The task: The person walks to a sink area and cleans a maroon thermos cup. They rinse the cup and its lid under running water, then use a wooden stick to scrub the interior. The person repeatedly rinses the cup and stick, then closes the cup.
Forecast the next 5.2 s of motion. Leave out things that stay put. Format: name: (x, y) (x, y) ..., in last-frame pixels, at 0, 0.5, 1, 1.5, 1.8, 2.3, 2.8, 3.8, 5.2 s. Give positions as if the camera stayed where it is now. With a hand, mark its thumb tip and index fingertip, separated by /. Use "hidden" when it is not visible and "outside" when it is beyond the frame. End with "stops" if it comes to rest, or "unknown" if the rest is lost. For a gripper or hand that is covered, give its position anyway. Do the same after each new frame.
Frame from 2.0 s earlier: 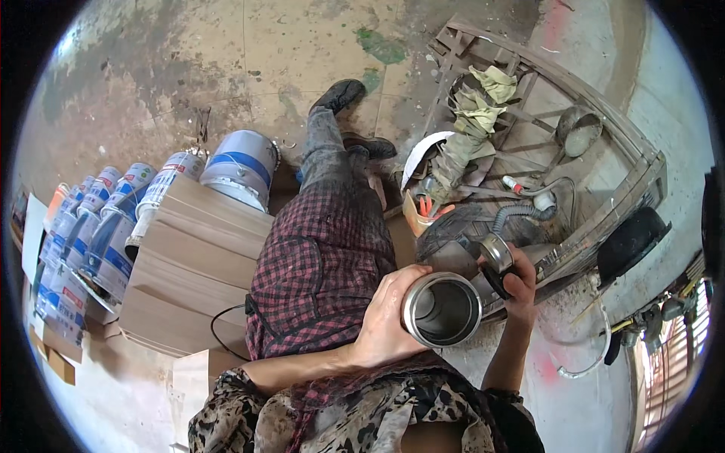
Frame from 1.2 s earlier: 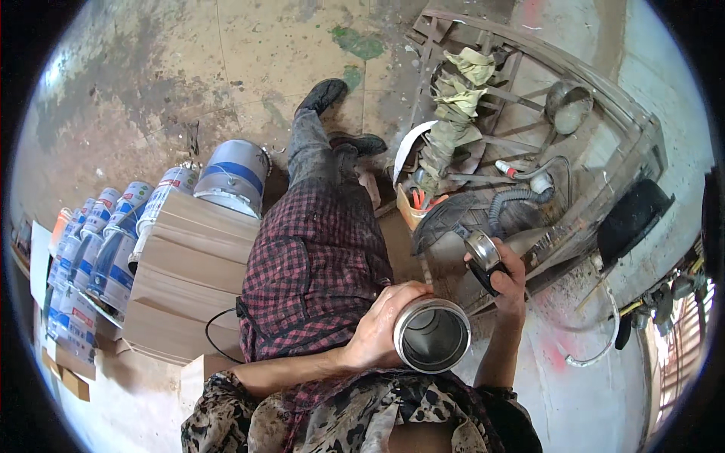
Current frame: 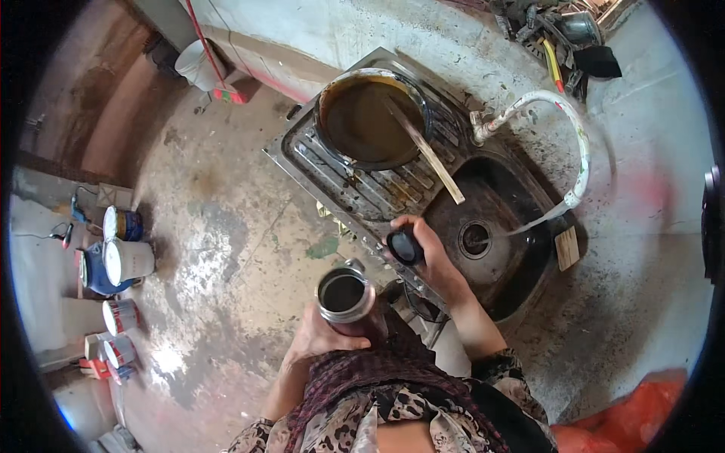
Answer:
maroon steel thermos cup: (355, 310) (314, 295) (308, 260) (312, 250) (321, 253) (334, 271) (323, 312) (298, 280) (214, 217)
black round thermos lid: (404, 245) (394, 229) (390, 221) stops
small steel tea strainer: (355, 267) (303, 243) (271, 223) (315, 227) (336, 239) (357, 257) (313, 242) (242, 216) (253, 183)
left hand: (368, 345)/(354, 286) (347, 315)/(318, 262) (322, 270)/(286, 233) (321, 263)/(332, 241) (330, 275)/(348, 259) (341, 297)/(365, 283) (317, 335)/(359, 296) (232, 231)/(247, 213) (168, 223)/(213, 181)
right hand: (408, 229)/(400, 223) (398, 217)/(398, 208) (394, 234)/(383, 223) (366, 287)/(352, 276) (382, 282)/(372, 277) (379, 324)/(374, 311) (394, 323)/(401, 322) (357, 315)/(355, 297) (333, 301)/(303, 291)

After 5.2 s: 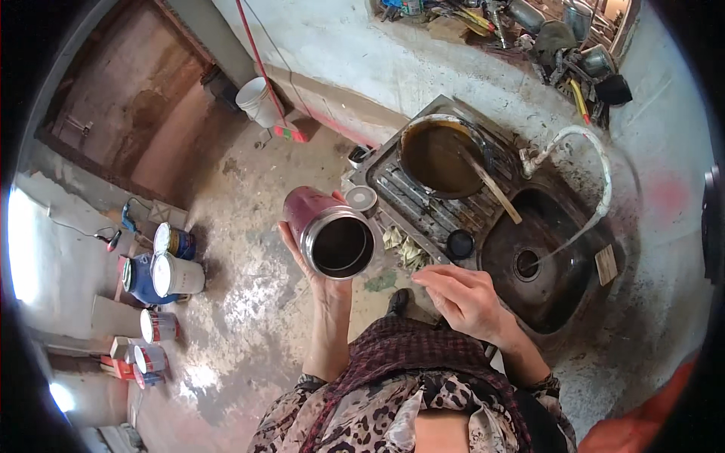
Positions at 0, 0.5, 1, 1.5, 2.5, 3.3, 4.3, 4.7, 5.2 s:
maroon steel thermos cup: (323, 225) (304, 237) (298, 240) (325, 252) (318, 269) (282, 262) (297, 257) (314, 240) (321, 238)
small steel tea strainer: (361, 200) (353, 203) (349, 205) (344, 216) (316, 232) (271, 234) (291, 226) (341, 214) (361, 222)
flat wooden stick: (489, 183) (489, 183) (489, 183) (489, 183) (486, 176) (516, 194) (579, 226) (561, 262) (542, 280)
left hand: (277, 226)/(324, 195) (280, 231)/(320, 199) (284, 231)/(319, 201) (278, 252)/(309, 217) (264, 279)/(287, 238) (237, 275)/(246, 243) (249, 265)/(266, 232) (272, 242)/(308, 213) (298, 229)/(322, 211)
right hand: (435, 290)/(419, 276) (421, 296)/(404, 277) (404, 313)/(388, 293) (418, 295)/(388, 270) (498, 198)/(501, 191) (551, 217)/(544, 208) (544, 239)/(545, 230) (543, 262)/(546, 253) (540, 281)/(534, 271)

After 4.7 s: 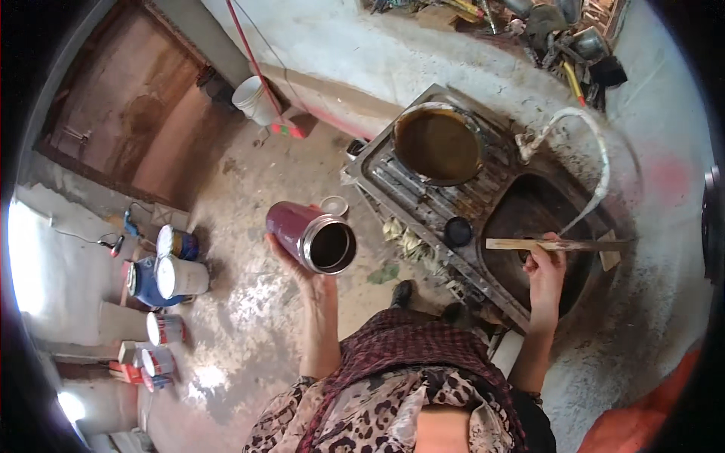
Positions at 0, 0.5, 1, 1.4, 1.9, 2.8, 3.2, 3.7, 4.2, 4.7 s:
maroon steel thermos cup: (307, 234) (314, 232) (330, 226) (352, 227) (369, 229) (308, 232) (283, 242) (288, 234) (284, 236) hidden
small steel tea strainer: (333, 207) (353, 214) (369, 211) (367, 198) (368, 195) (327, 206) (328, 216) (331, 207) (325, 204) hidden
flat wooden stick: (557, 245) (530, 263) (491, 272) (474, 257) (448, 251) (455, 256) (468, 257) (428, 272) (419, 272) (445, 277)
left hand: (266, 238)/(300, 208) (290, 224)/(313, 205) (297, 221)/(334, 200) (303, 221)/(330, 193) (321, 231)/(335, 196) (267, 238)/(289, 211) (274, 232)/(291, 217) (283, 226)/(295, 212) (279, 221)/(294, 206) unknown
right hand: (539, 246)/(542, 237) (535, 263)/(528, 253) (439, 269)/(448, 250) (442, 248)/(434, 239) (449, 251)/(436, 245) (489, 268)/(481, 259) (449, 296)/(458, 263) (376, 259)/(395, 244) (363, 259)/(382, 249) (385, 267)/(411, 256)

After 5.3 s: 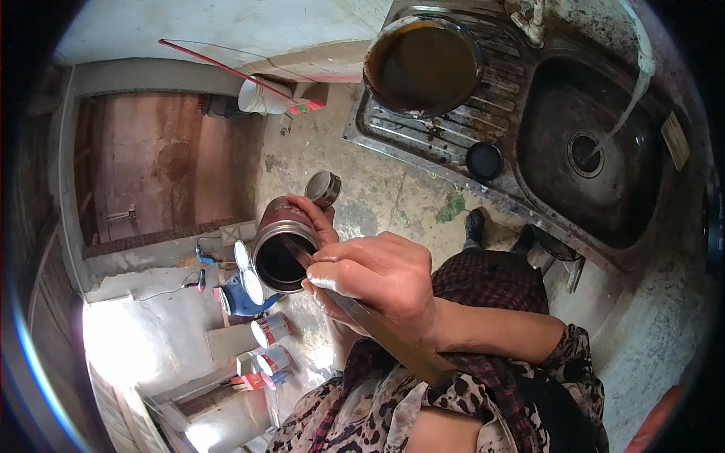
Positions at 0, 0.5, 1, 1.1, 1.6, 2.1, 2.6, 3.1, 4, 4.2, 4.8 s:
maroon steel thermos cup: hidden hidden hidden hidden hidden hidden hidden hidden hidden (295, 245) (309, 231)
small steel tea strainer: hidden hidden hidden hidden hidden hidden hidden hidden hidden (324, 198) (341, 201)
flat wooden stick: (360, 311) (355, 324) (358, 320) (357, 319) (342, 319) (353, 318) (345, 321) (346, 308) (368, 298) (358, 333) (401, 292)
right hand: (321, 287)/(321, 274) (329, 304)/(329, 289) (329, 300)/(332, 291) (329, 299)/(332, 290) (325, 306)/(326, 297) (336, 306)/(330, 300) (330, 299)/(318, 293) (313, 300)/(302, 279) (348, 291)/(326, 286) (343, 299)/(324, 299) (358, 279)/(339, 265)

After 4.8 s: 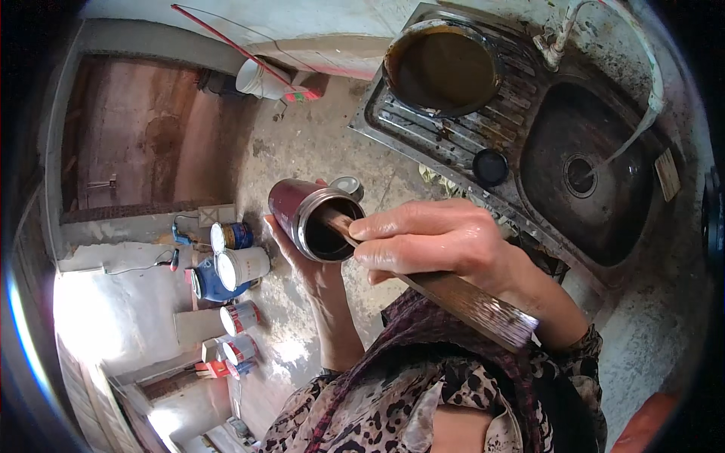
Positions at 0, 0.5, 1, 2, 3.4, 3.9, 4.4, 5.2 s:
maroon steel thermos cup: (310, 216) (307, 214) (309, 218) (304, 214) (274, 234) (271, 253) (272, 250) (288, 246)
small steel tea strainer: (347, 189) (344, 192) (345, 194) hidden (303, 200) (297, 216) (298, 214) (303, 205)
flat wooden stick: (425, 280) (433, 275) (432, 287) (510, 176) (490, 87) stops
left hand: (263, 221)/(302, 186) (260, 221)/(296, 189) (263, 222)/(302, 189) (259, 227)/(283, 199) (257, 236)/(279, 204) (247, 263)/(269, 221) (249, 259)/(268, 220) (252, 267)/(278, 221)
right hand: (386, 262)/(373, 245) (405, 258)/(383, 245) (405, 268)/(388, 264) (534, 181)/(531, 152) (626, 145)/(612, 135) (622, 132)/(616, 129) (640, 134)/(633, 121) (621, 112)/(620, 130)

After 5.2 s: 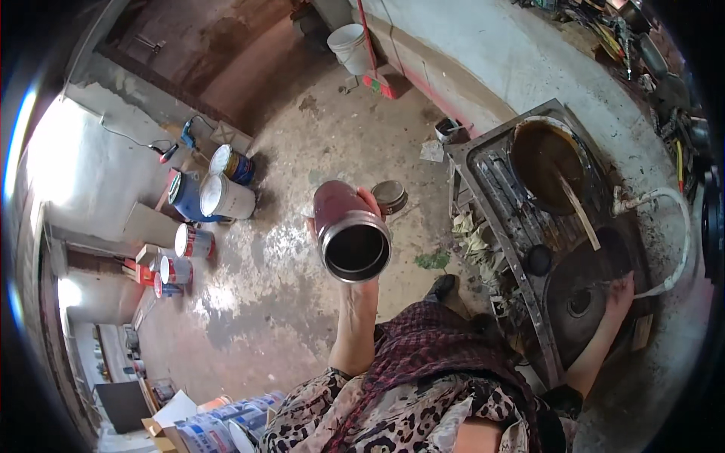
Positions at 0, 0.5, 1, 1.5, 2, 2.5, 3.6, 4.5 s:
maroon steel thermos cup: (348, 225) (360, 222) (338, 232) (483, 253) (579, 339) (614, 330) (606, 307) (600, 313)
small steel tea strainer: (389, 197) (399, 195) (389, 200) (534, 247) (549, 313) (554, 365) (556, 327) (568, 325)
left hand: (298, 223)/(349, 195) (309, 218)/(360, 190) (330, 216)/(360, 195) (480, 222)/(510, 219) (576, 306)/(582, 321) (549, 318)/(556, 350) (531, 300)/(548, 320) (545, 301)/(558, 316)
right hand: (634, 269)/(626, 281) (632, 279)/(628, 284) (632, 280)/(631, 272) (574, 324)/(603, 289) (574, 366)/(618, 319) (595, 340)/(625, 320) (594, 302)/(616, 302) (595, 309)/(614, 310)

